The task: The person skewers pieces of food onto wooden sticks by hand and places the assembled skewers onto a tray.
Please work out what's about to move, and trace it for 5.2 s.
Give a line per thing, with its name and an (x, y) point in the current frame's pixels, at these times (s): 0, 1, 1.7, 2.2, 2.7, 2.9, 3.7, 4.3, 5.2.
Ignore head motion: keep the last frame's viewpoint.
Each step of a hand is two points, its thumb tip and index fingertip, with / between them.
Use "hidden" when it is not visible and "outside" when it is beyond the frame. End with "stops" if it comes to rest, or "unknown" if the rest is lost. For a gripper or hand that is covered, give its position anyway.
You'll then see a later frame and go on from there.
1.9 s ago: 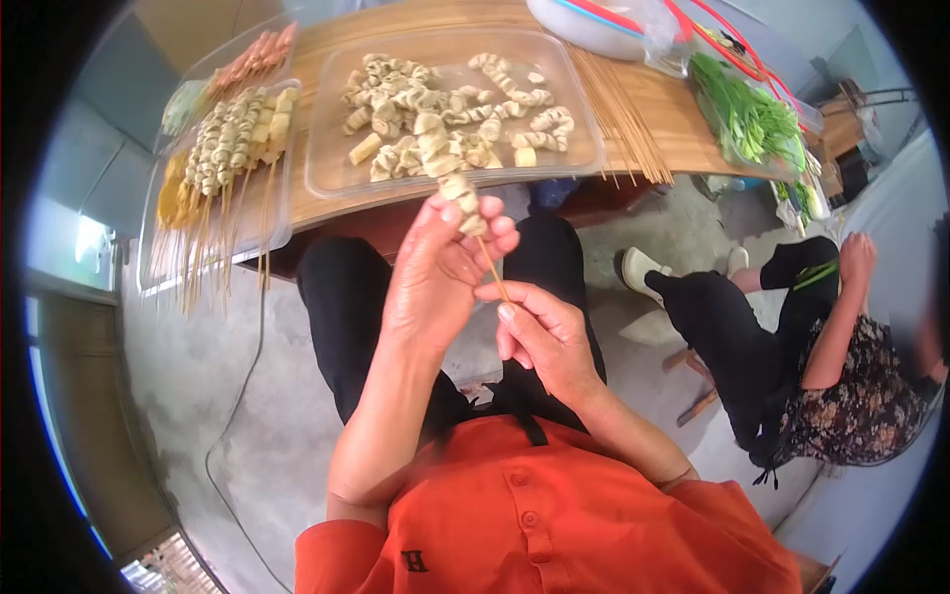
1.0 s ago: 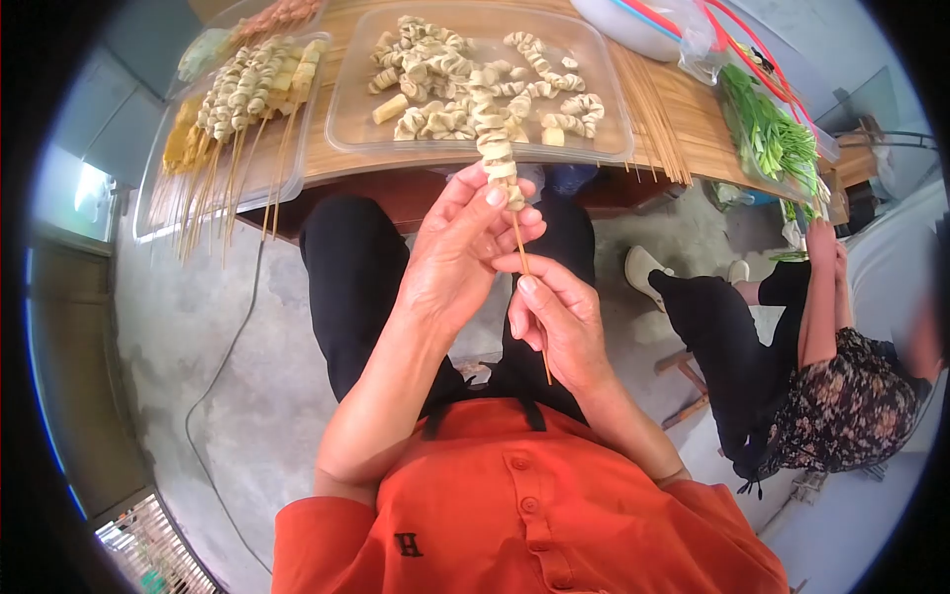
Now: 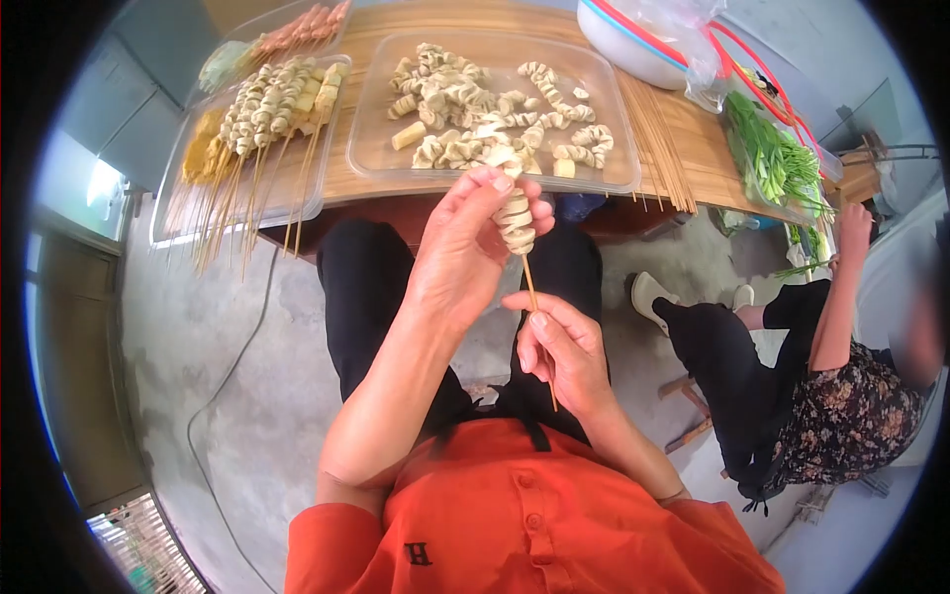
skewer loaded with spiral tofu rolls: (515, 223) (508, 217) (525, 206) (527, 203) (524, 199) (527, 199) (555, 135) (301, 111) (251, 126)
left hand: (496, 173)/(510, 172) (466, 140)/(495, 144) (528, 214)/(519, 194) (543, 235)/(527, 209) (531, 226)/(521, 209) (535, 231)/(523, 206) (525, 302)/(524, 276) (342, 318)/(341, 298) (215, 211)/(217, 205)

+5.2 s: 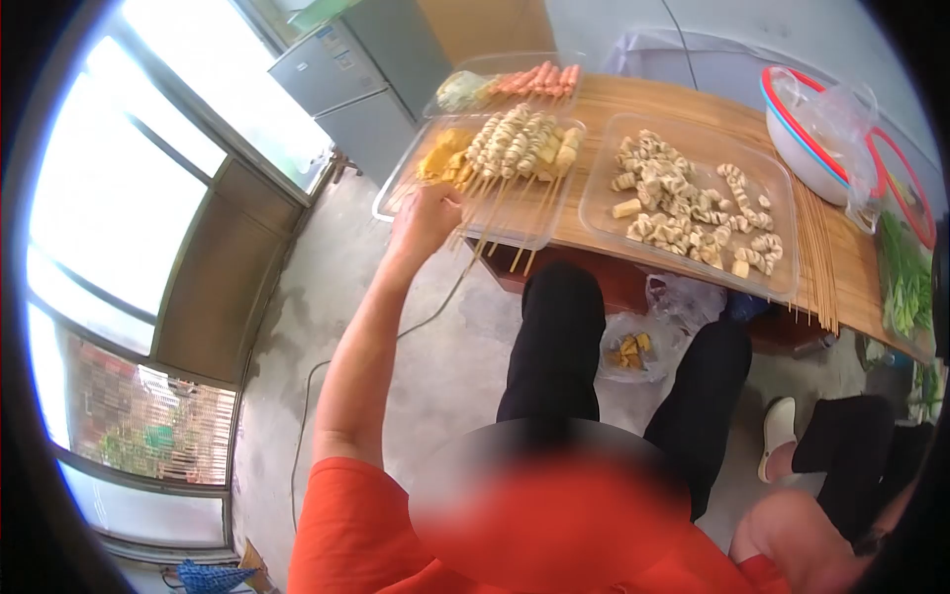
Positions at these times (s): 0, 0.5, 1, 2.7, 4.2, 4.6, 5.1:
left hand: (452, 206)/(453, 202) (650, 330)/(655, 315) (675, 379)/(683, 371) (705, 390)/(712, 379) (668, 355)/(677, 342) stops

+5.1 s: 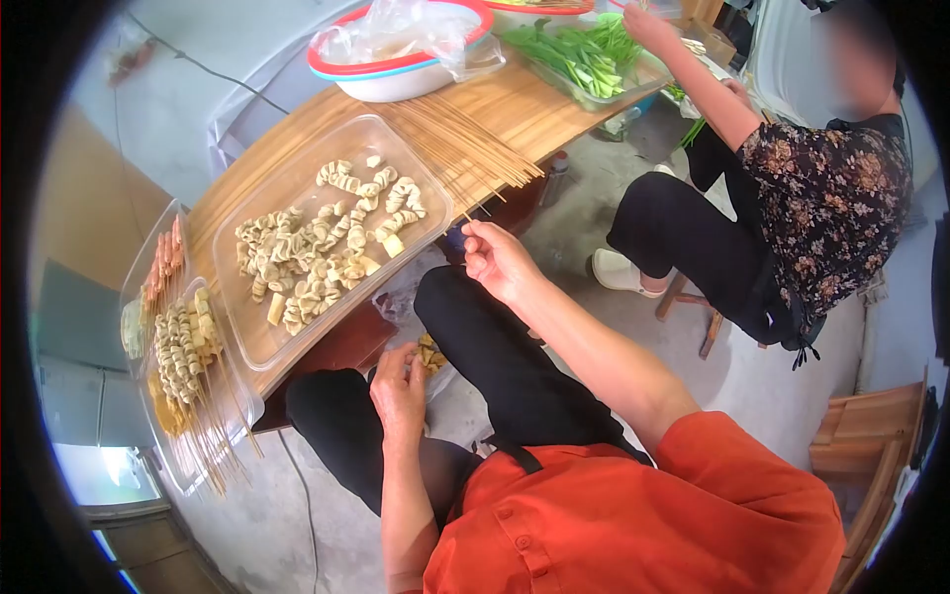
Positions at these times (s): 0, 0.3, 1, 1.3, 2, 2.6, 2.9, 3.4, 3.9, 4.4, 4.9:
thin wooden skewer stick: (442, 190) (479, 217) (412, 312) (494, 262) (489, 228) (448, 250) (428, 334) (389, 363) (384, 359) (391, 358) (397, 358)
pale spiral tofu roll: hidden hidden hidden hidden hidden (313, 232) (293, 260) (279, 295) (276, 296) (281, 301) (268, 318)
left hand: (416, 361)/(412, 346) (412, 357)/(411, 346) (439, 384)/(441, 378) (444, 342)/(434, 321) (394, 214)/(390, 204) (294, 216)/(313, 203) (270, 251)/(284, 234) (257, 287)/(270, 266) (254, 299)/(267, 272) (258, 303)/(267, 273) (255, 320)/(252, 279)
right hand: (475, 224)/(470, 232) (508, 255)/(500, 263) (435, 355)/(418, 348) (479, 279)/(469, 302) (478, 271)/(472, 294) (462, 300)/(442, 300) (455, 362)/(429, 351) (431, 395)/(405, 385) (426, 397)/(402, 389) (440, 394)/(414, 389) (451, 396)/(424, 391)

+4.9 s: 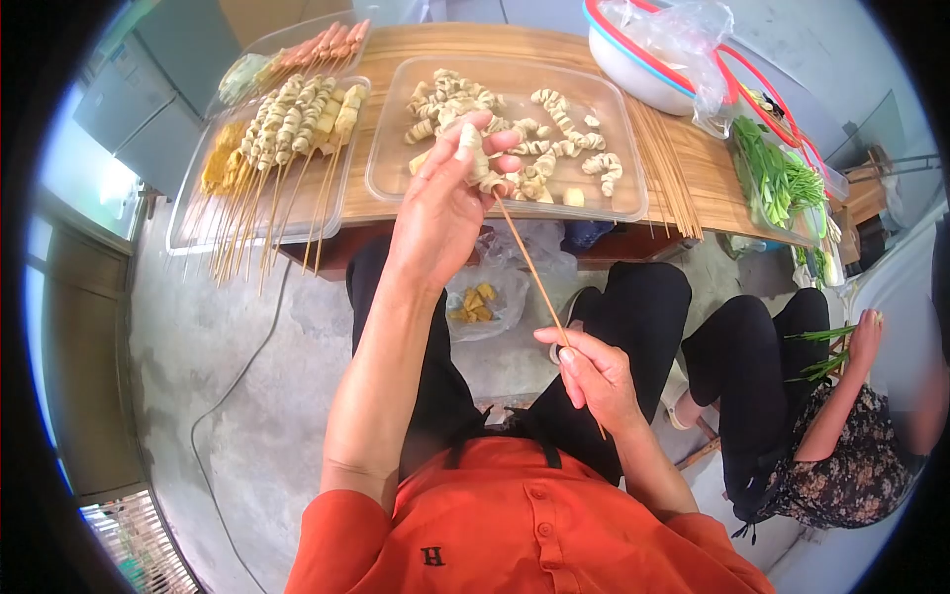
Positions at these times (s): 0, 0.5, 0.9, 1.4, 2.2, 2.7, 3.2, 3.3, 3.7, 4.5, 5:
thin wooden skewer stick: (542, 290) (627, 264) (624, 226) (605, 259) (605, 269) (593, 274) (589, 285) (583, 285) (575, 298) (584, 306) (554, 310)
pale spiral tofu roll: (478, 160) (525, 177) (567, 264) (556, 278) (558, 264) (544, 277) (536, 284) (537, 280) (501, 265) (463, 246) (458, 240)
left hand: (473, 151)/(486, 118) (539, 190)/(540, 169) (568, 268)/(591, 232) (542, 292)/(562, 259) (559, 273)/(556, 233) (561, 285)/(552, 237) (543, 299)/(542, 246) (540, 293)/(539, 242) (509, 271)/(501, 226) (469, 254)/(463, 204) (463, 246)/(458, 197)
right hand: (564, 354)/(542, 333) (619, 307)/(597, 291) (596, 258)/(583, 251) (588, 277)/(571, 279) (588, 281)/(580, 287) (577, 286)/(568, 289) (569, 299)/(563, 292) (572, 299)/(561, 294) (586, 318)/(563, 315) (653, 359)/(647, 334) (628, 366)/(619, 340)

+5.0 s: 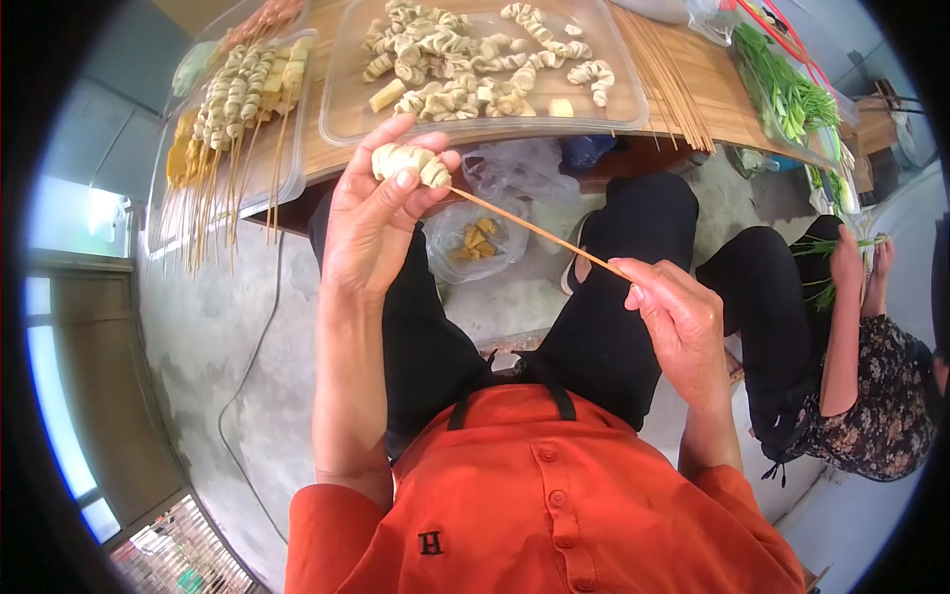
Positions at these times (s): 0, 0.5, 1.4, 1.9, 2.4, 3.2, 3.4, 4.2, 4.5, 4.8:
pale spiral tofu roll: (411, 165) (412, 164) (416, 168) (408, 168) (408, 167) (420, 176) (425, 179) (437, 186) (444, 187) (456, 194)
left hand: (414, 169)/(408, 118) (412, 168)/(408, 118) (427, 180)/(412, 121) (421, 179)/(407, 121) (421, 177)/(408, 120) (439, 192)/(430, 127) (446, 198)/(439, 131) (437, 191)/(449, 133) (418, 174)/(449, 131) (433, 179)/(462, 140)

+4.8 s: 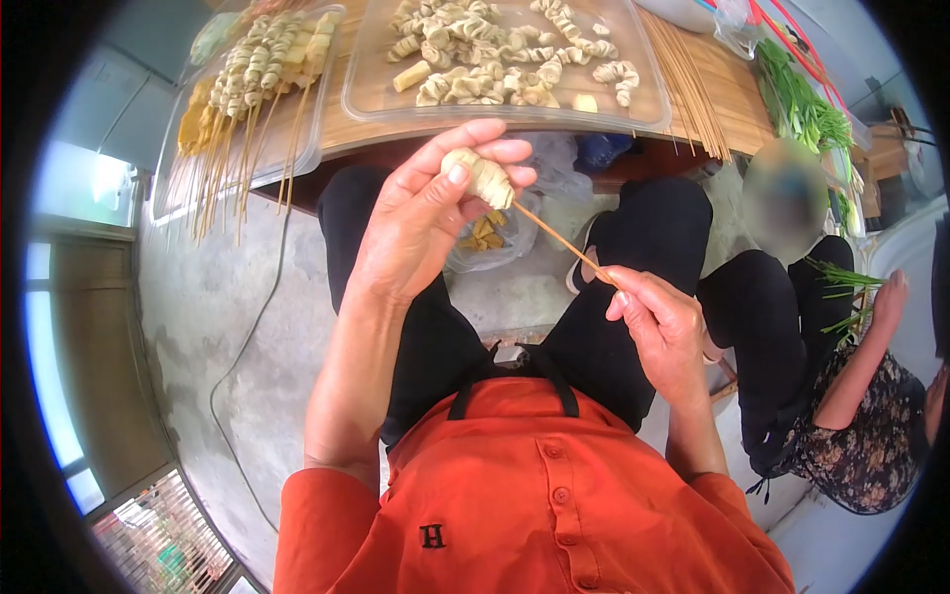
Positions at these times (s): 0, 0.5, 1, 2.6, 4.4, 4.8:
thin wooden skewer stick: (552, 235) (551, 240) (553, 242) (571, 276) (664, 228) (655, 227)
pale spiral tofu roll: (481, 178) (484, 184) (488, 194) (556, 233) (660, 190) (649, 188)
left hand: (461, 160)/(491, 125) (444, 153)/(488, 120) (466, 174)/(501, 138) (527, 208)/(568, 183) (564, 33)/(567, 12) (536, 69)/(535, 55)
right hand: (624, 298)/(611, 272) (616, 304)/(604, 280) (618, 306)/(605, 282) (597, 307)/(581, 279) (672, 265)/(657, 242) (662, 265)/(648, 242)

